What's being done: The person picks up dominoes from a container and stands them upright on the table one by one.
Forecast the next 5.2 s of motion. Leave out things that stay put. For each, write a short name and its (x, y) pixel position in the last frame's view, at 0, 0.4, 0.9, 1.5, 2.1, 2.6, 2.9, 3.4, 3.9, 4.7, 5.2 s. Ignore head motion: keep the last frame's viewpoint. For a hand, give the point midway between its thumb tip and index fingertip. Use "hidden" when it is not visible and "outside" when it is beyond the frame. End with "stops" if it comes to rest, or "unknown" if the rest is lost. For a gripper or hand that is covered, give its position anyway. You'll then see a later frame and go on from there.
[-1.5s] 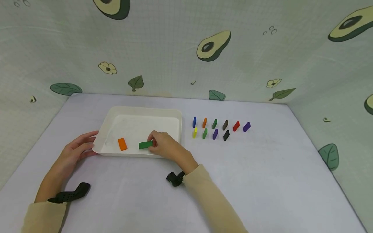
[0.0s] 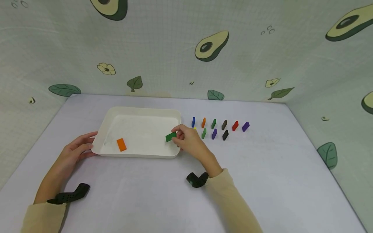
green domino: (171, 137) (179, 134) (197, 129) (220, 122) (236, 124) (240, 127) (240, 130) (238, 134) stops
right hand: (172, 137) (181, 135) (199, 130) (224, 123) (240, 125) (244, 127) (244, 130) (242, 133) (240, 134) stops

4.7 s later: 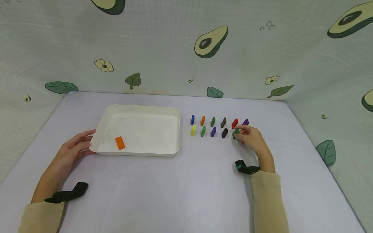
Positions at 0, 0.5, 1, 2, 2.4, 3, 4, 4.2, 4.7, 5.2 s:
right hand: (238, 133) (238, 133) (238, 134) (239, 129) (233, 127) (213, 129) (165, 139) (157, 140) (142, 142) (130, 144)

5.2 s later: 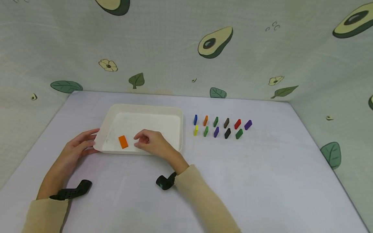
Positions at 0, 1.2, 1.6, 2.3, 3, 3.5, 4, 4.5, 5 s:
right hand: (134, 144) (119, 142) (123, 144) (124, 145) (127, 145) stops

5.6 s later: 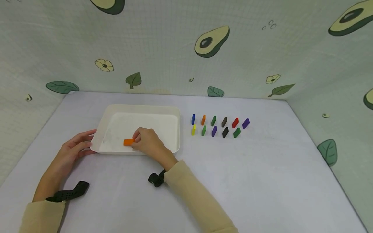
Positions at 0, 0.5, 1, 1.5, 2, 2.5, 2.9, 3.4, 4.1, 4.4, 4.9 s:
orange domino: (130, 142) (136, 138) (149, 134) (169, 129) (191, 124) (211, 120) (227, 118) (248, 119) (253, 128) (251, 132) (249, 133)
right hand: (132, 143) (139, 139) (154, 133) (176, 129) (199, 124) (220, 121) (236, 118) (257, 119) (262, 127) (259, 132) (256, 132)

